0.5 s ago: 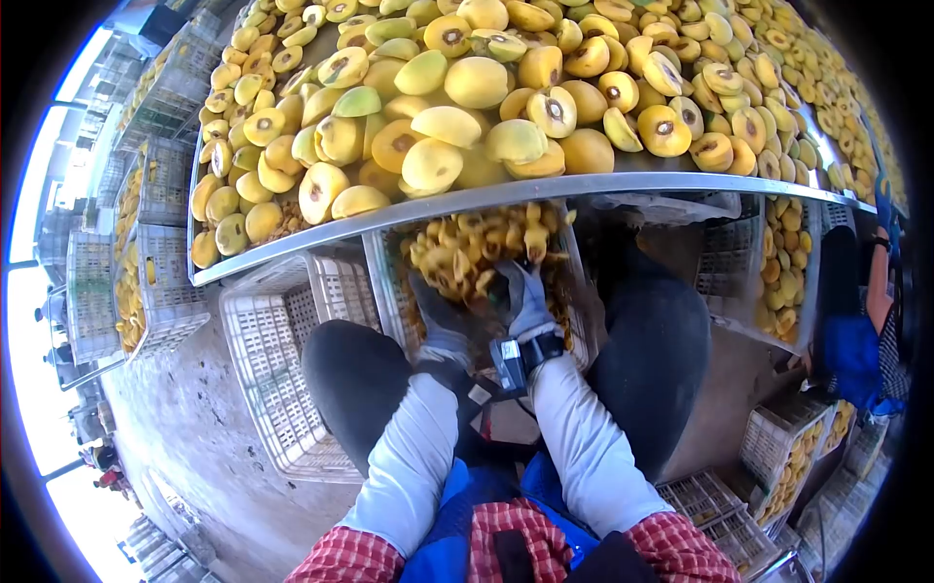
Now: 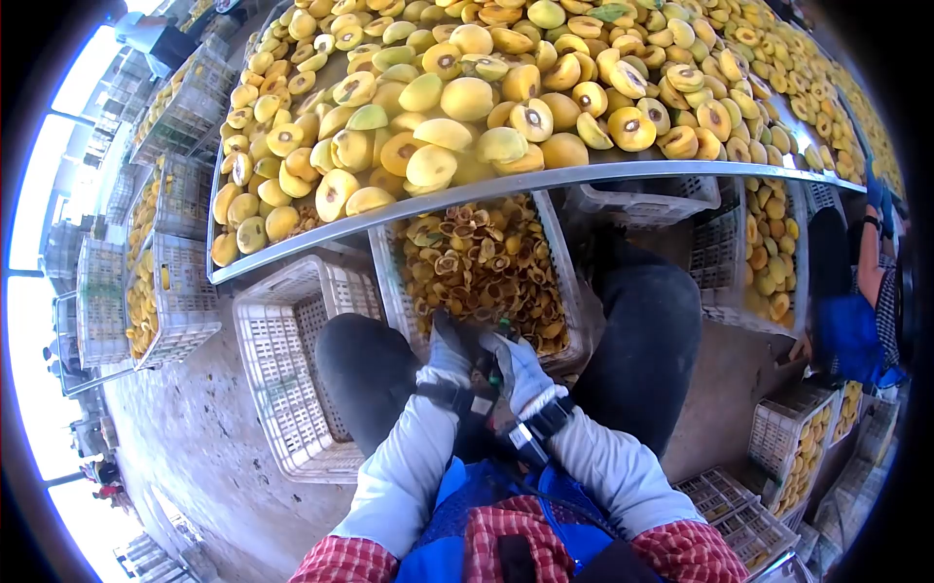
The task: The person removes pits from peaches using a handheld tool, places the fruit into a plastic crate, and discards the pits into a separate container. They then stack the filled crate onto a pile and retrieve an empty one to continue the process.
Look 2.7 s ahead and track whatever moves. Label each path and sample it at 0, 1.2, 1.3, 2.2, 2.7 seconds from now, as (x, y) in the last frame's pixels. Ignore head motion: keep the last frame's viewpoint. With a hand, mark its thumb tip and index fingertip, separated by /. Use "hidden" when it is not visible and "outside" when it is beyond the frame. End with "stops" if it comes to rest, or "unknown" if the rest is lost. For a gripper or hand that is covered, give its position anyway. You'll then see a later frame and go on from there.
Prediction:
yellow peach half: (430, 166) (439, 149) (440, 158) (474, 316) (491, 319)
green-handled pitting tool: (504, 331) (548, 290) (567, 276) (516, 339) (522, 344)
left hand: (443, 297)/(474, 299) (464, 155)/(434, 132) (472, 160)/(454, 139) (471, 313)/(474, 302) (498, 312)/(499, 301)
right hand: (490, 337)/(483, 336) (542, 305)/(537, 303) (555, 293)/(548, 289) (509, 361)/(518, 346) (517, 363)/(513, 342)

